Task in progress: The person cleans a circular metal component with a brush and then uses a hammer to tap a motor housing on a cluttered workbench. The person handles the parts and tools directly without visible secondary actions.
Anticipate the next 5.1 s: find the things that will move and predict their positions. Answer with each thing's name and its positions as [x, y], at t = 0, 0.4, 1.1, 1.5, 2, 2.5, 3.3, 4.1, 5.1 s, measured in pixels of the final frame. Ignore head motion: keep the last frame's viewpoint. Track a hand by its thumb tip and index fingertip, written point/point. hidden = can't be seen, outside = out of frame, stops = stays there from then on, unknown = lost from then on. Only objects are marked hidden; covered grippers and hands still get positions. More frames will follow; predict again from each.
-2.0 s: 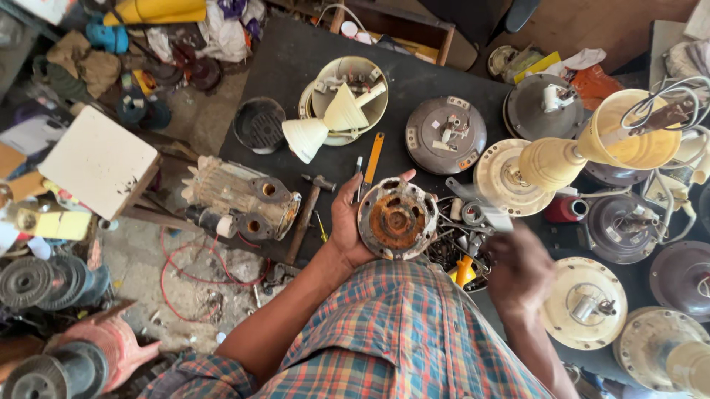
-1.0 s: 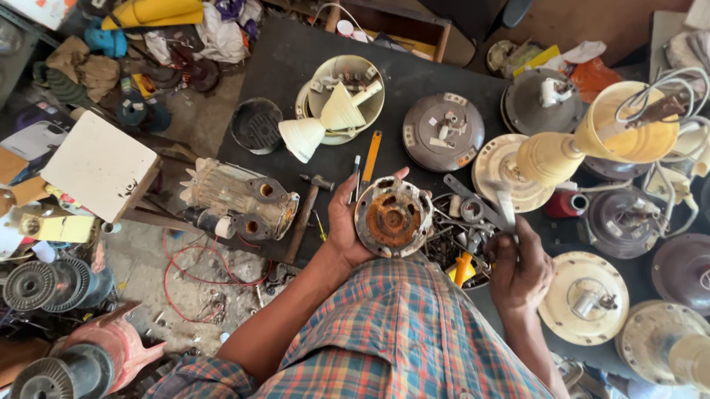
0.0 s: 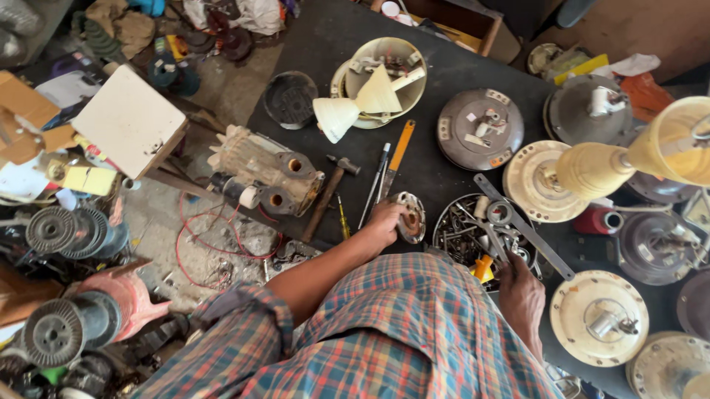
rusty round metal pump cover: [408, 217] [407, 218] [386, 212] stops
silver open-ended wrench: [495, 241] [490, 234] [473, 218] stops
wooden-handled hammer: [326, 196] [326, 196] [326, 196] [326, 196] [326, 196] [336, 196] [314, 233] [302, 235] [326, 224]
left hand: [410, 205]/[409, 200] [412, 203]/[394, 187] [332, 196]/[333, 181] [228, 149]/[212, 132] [222, 130]/[229, 127] [221, 125]/[232, 130] [228, 125]/[232, 132] [225, 126]/[222, 137] [206, 157]/[212, 130]
right hand: [506, 264]/[508, 255] [506, 261]/[514, 246] [436, 252]/[433, 240] [341, 240]/[341, 227] [303, 224]/[317, 210] [321, 221]/[345, 205] [295, 263]/[319, 241] [287, 264]/[310, 242] [294, 259]/[320, 239]

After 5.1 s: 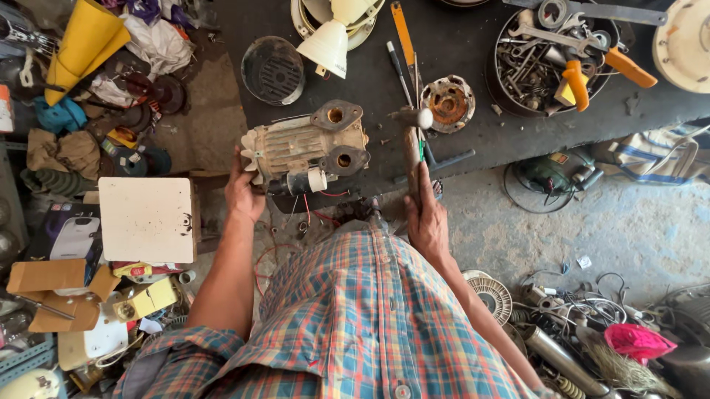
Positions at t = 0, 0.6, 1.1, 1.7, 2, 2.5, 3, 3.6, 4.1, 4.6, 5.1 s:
wooden-handled hammer: [414, 150] [394, 178] [417, 152] [395, 162] [395, 164] [415, 146] [395, 159] [398, 154] [395, 157] [402, 159] [412, 156]
left hand: [254, 174]/[239, 147] [235, 157]/[246, 153] [233, 158]/[247, 156] [238, 151]/[252, 148] [241, 164]/[223, 143] [253, 171]/[232, 142] [255, 175]/[235, 142] [234, 157]/[246, 149] [251, 169]/[231, 144] stops
right hand: [407, 200]/[421, 165] [400, 207]/[406, 173] [410, 200]/[426, 165] [400, 206]/[407, 172] [401, 207]/[406, 172] [409, 193]/[419, 156] [400, 204]/[409, 167] [403, 202]/[413, 165] [402, 196]/[414, 158] [406, 200]/[415, 166] [408, 202]/[423, 168]

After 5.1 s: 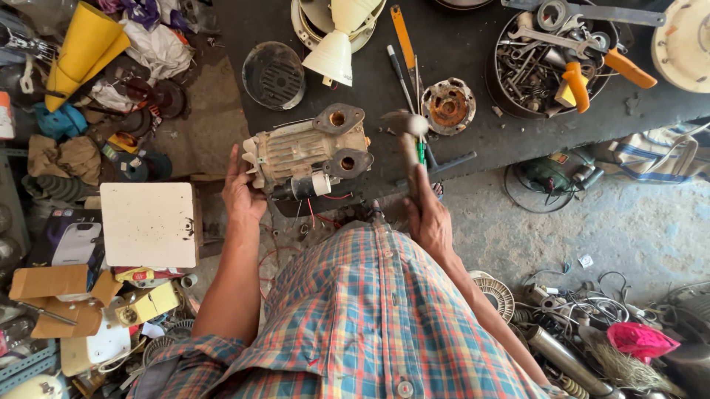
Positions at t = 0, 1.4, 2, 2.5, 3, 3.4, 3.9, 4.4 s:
wooden-handled hammer: [412, 155] [395, 156] [410, 144] [402, 153] [403, 142] [416, 141] [400, 156] [405, 148]
left hand: [253, 176]/[236, 147] [256, 171]/[236, 151] [254, 171]/[237, 153] [259, 175]/[236, 152] [248, 158]/[239, 145] [261, 174]/[243, 149] [264, 176]/[244, 153] [253, 165]/[252, 152]
right hand: [409, 201]/[423, 167] [404, 197]/[409, 160] [408, 194]/[422, 159] [409, 196]/[422, 160] [409, 188]/[417, 149] [410, 185]/[422, 148] [407, 199]/[413, 163] [408, 194]/[416, 156]

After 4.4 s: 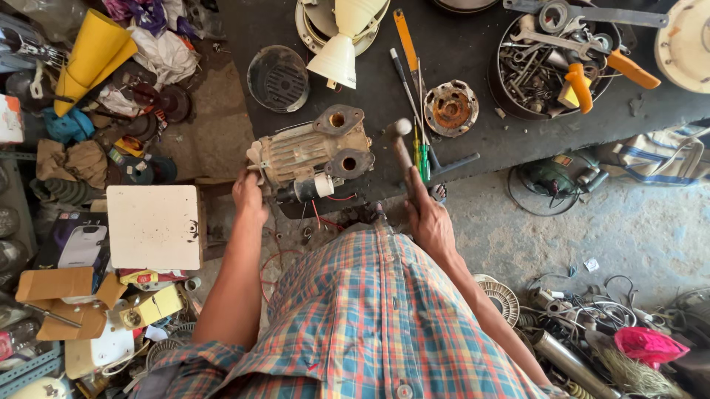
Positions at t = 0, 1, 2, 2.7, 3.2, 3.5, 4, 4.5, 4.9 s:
wooden-handled hammer: [404, 158] [408, 160] [402, 159] [395, 169] [400, 168] [403, 171] [400, 163] [403, 171] [398, 180]
left hand: [256, 171]/[255, 157] [254, 138]/[251, 141] [253, 127]/[250, 136] [248, 145]/[248, 150] [248, 152]/[247, 157] [250, 149]/[255, 156] [252, 133]/[248, 142] [245, 146]/[238, 143] [248, 130]/[248, 140]
right hand: [406, 204]/[415, 166] [409, 204]/[418, 168] [405, 204]/[415, 168] [402, 205]/[412, 170] [403, 211]/[412, 177] [405, 210]/[419, 177] [401, 207]/[413, 171] [405, 213]/[415, 179] [403, 214]/[410, 181]

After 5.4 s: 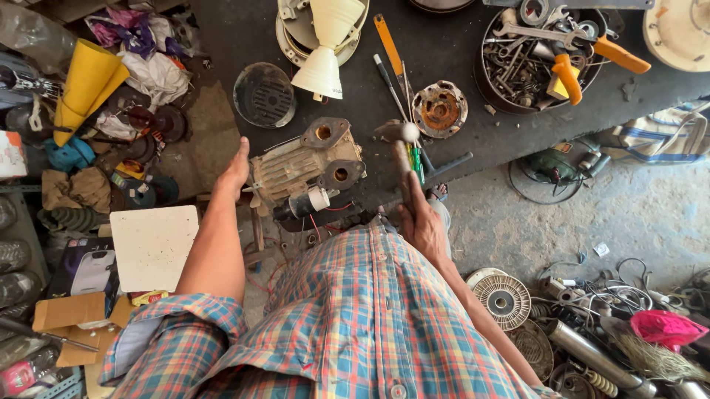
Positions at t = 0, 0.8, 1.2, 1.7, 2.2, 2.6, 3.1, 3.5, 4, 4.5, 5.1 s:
rusty round metal pump cover: [439, 109] [439, 109] [439, 109] [439, 109] [439, 109] [439, 109] [440, 112] [456, 98] stops
wooden-handled hammer: [403, 163] [413, 134] [402, 121] [395, 134] stops
orange and steel hacksaw blade: [396, 67] [396, 67] [396, 67] [396, 67] [396, 67] [396, 67] [396, 67] [396, 67] [396, 67] [396, 67] [459, 93]
left hand: [244, 140]/[242, 150] [239, 141]/[237, 148] [240, 167]/[249, 175] [241, 167]/[252, 174] [243, 164]/[254, 170] [243, 170]/[251, 170] [242, 168]/[255, 174] [245, 170]/[254, 177] [239, 172]/[252, 176] [235, 162]/[246, 171] [238, 168]/[251, 173]
right hand: [402, 209]/[414, 174] [421, 174]/[426, 142] [388, 147]/[391, 132] [363, 150]/[363, 148] [368, 150]/[366, 149] [368, 142]/[367, 148] [431, 143]/[435, 113] [448, 128]/[450, 102] [427, 143]/[426, 123] [439, 148]/[440, 120] [467, 158]/[484, 136]

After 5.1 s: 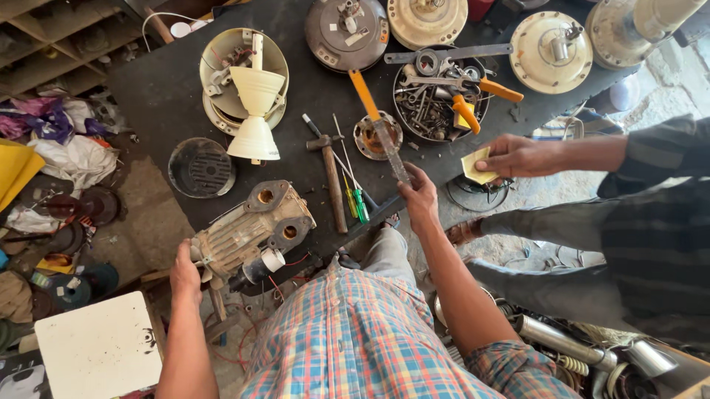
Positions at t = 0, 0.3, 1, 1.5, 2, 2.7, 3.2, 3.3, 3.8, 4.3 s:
orange and steel hacksaw blade: [379, 127] [367, 135] [367, 135] [367, 135] [367, 135] [367, 123] [348, 138] [324, 162] [306, 178] [296, 170]
small folded yellow paper: [480, 165] [480, 165] [293, 272] hidden hidden hidden hidden hidden hidden hidden
left hand: [183, 240]/[198, 242] [182, 241]/[196, 241] [185, 254]/[198, 258] [186, 244]/[205, 246] [186, 241]/[202, 241] [188, 235]/[200, 241] [188, 235]/[201, 243] [188, 237]/[204, 241] [194, 250]/[204, 243] [198, 258]/[203, 243]
right hand: [401, 180]/[409, 158] [463, 190]/[461, 176] [316, 247]/[316, 245] outside outside [367, 183]/[365, 160] [374, 180]/[378, 164] [359, 202]/[361, 185] [332, 224]/[328, 192] [330, 220]/[326, 193]

